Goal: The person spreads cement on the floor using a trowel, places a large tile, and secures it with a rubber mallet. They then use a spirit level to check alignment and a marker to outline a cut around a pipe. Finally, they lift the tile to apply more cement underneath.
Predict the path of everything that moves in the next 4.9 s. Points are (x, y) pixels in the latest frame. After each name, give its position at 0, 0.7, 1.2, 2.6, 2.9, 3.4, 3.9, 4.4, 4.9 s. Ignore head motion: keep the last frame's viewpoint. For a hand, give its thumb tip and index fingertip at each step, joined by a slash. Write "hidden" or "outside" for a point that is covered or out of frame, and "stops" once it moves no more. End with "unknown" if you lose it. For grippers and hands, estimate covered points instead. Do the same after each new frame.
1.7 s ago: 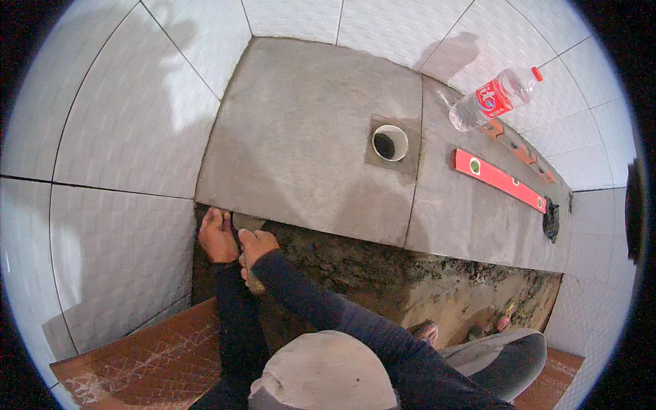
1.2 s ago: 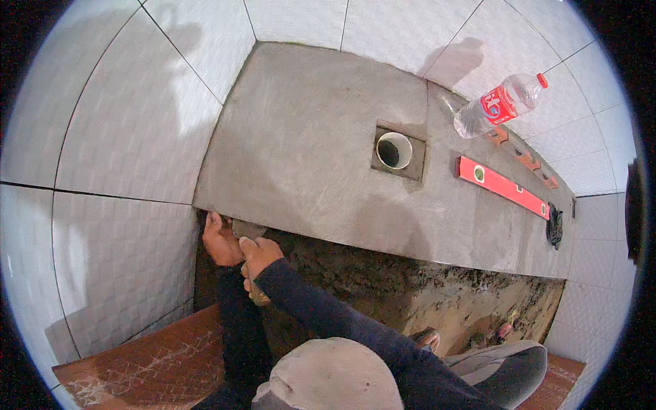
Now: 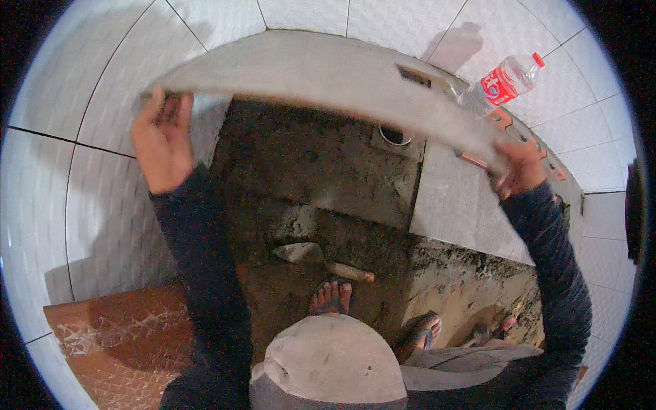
large gray floor tile with a cutout: (323, 82) (371, 19) (380, 48) hidden hidden (573, 367) (511, 321) (511, 354) (485, 356)
pointed trowel with a wooden handle: (318, 258) (318, 258) (318, 258) (318, 258) (318, 258) (318, 258) (318, 258) (318, 258) (303, 261)
left hand: (166, 90)/(173, 88) outside/(178, 9) (166, 28)/(162, 39) unknown
right hand: (503, 139)/(494, 146) (521, 65)/(504, 84) (474, 78)/(467, 88) unknown

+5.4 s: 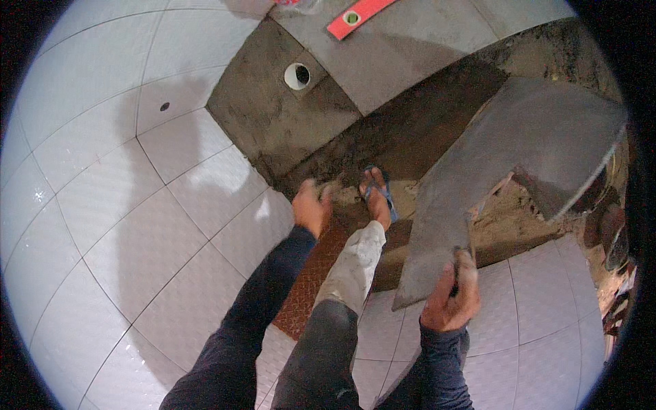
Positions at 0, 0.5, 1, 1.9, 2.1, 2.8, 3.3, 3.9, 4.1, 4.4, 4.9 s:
large gray floor tile with a cutout: (492, 169) (522, 160) (520, 153) (460, 95) (449, 88) (447, 80) (446, 85) (444, 79) (440, 78) (445, 82) (452, 80)
pointed trowel with a wooden handle: (330, 191) (446, 245) (398, 219) (455, 146) (459, 141) (431, 154) (407, 184) (429, 153) (445, 125) (482, 110) (476, 82)
left hand: (328, 191)/(315, 182) (411, 295)/(404, 265) (418, 303)/(408, 255) (402, 261)/(389, 227) (399, 258)/(382, 225) (400, 251)/(369, 214) (399, 246)/(360, 204) (398, 238)/(355, 188) (392, 240)/(347, 189) (397, 238)/(355, 185) (397, 235)/(357, 181)
right hand: (452, 271)/(461, 252) (439, 281)/(444, 268) (413, 297)/(429, 280) (463, 172)/(461, 177) (467, 165)/(466, 169) (442, 186)/(441, 188) (414, 204)/(413, 214) (457, 196)/(456, 194) (494, 176)/(499, 172) (503, 159)/(501, 165) (507, 123)/(503, 129)

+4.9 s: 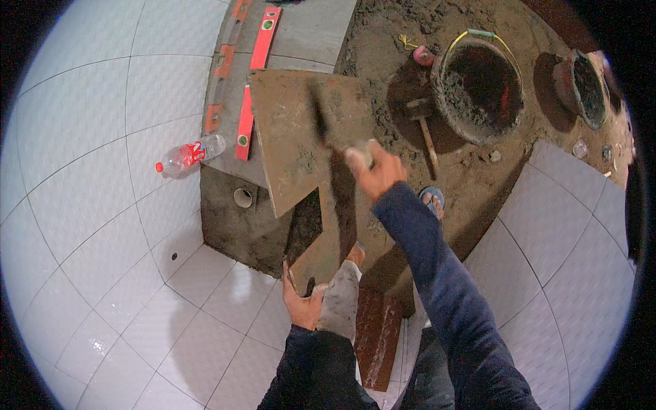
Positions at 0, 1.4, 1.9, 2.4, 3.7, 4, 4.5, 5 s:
large gray floor tile with a cutout: (308, 154) (300, 156) (308, 159) (312, 156) (306, 169) (304, 167) (310, 157) (367, 166)
pointed trowel with a wooden handle: (327, 136) (366, 98) (380, 157) (322, 166) (359, 207) (342, 247) (429, 203) (463, 92)
left hand: (327, 282)/(287, 261) (324, 289)/(295, 269) (328, 288)/(294, 269) (337, 289)/(305, 272) (313, 283)/(296, 269) (312, 285)/(296, 273) (308, 282)/(286, 266) (377, 295)/(336, 272)
right hand: (357, 152)/(373, 149) (383, 118)/(383, 125) (385, 162)/(387, 171) (367, 177)/(370, 182) (376, 222)/(381, 225) (359, 265)/(364, 262) (437, 224)/(434, 222) (368, 223)/(398, 214)

